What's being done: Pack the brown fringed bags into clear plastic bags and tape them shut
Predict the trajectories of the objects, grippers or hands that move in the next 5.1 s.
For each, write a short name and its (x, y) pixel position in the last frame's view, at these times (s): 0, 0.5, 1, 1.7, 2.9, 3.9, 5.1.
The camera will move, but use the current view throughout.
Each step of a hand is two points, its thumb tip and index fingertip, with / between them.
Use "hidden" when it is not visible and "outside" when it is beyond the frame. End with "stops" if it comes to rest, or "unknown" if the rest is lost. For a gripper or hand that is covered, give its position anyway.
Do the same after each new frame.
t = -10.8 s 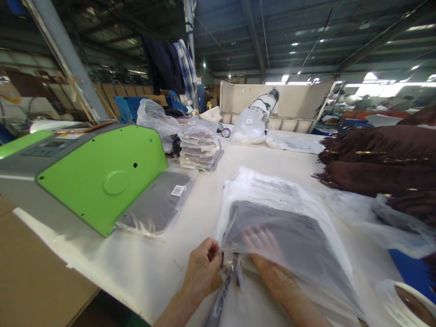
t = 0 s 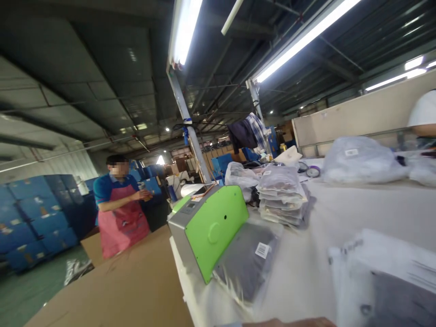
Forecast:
brown fringed bag: (405, 304) (405, 304) (405, 304) outside outside outside outside
clear plastic bag with printed text: (392, 286) outside outside outside outside outside outside

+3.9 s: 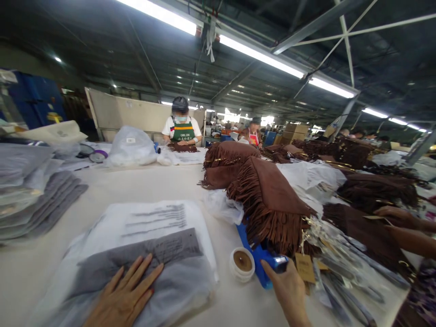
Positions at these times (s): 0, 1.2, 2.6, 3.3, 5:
blue tape dispenser: (262, 260) (252, 264) stops
right hand: (266, 257)/(276, 259) (284, 267)/(273, 273) unknown

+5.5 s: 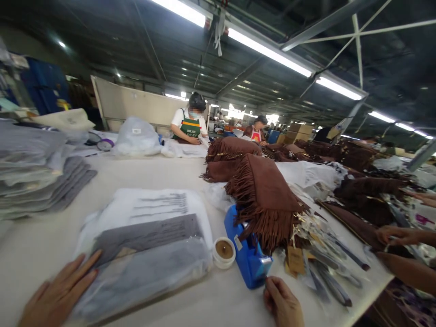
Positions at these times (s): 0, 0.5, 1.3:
right hand: (264, 281)/(263, 290) (105, 285)/(113, 295) (129, 238)/(129, 240)

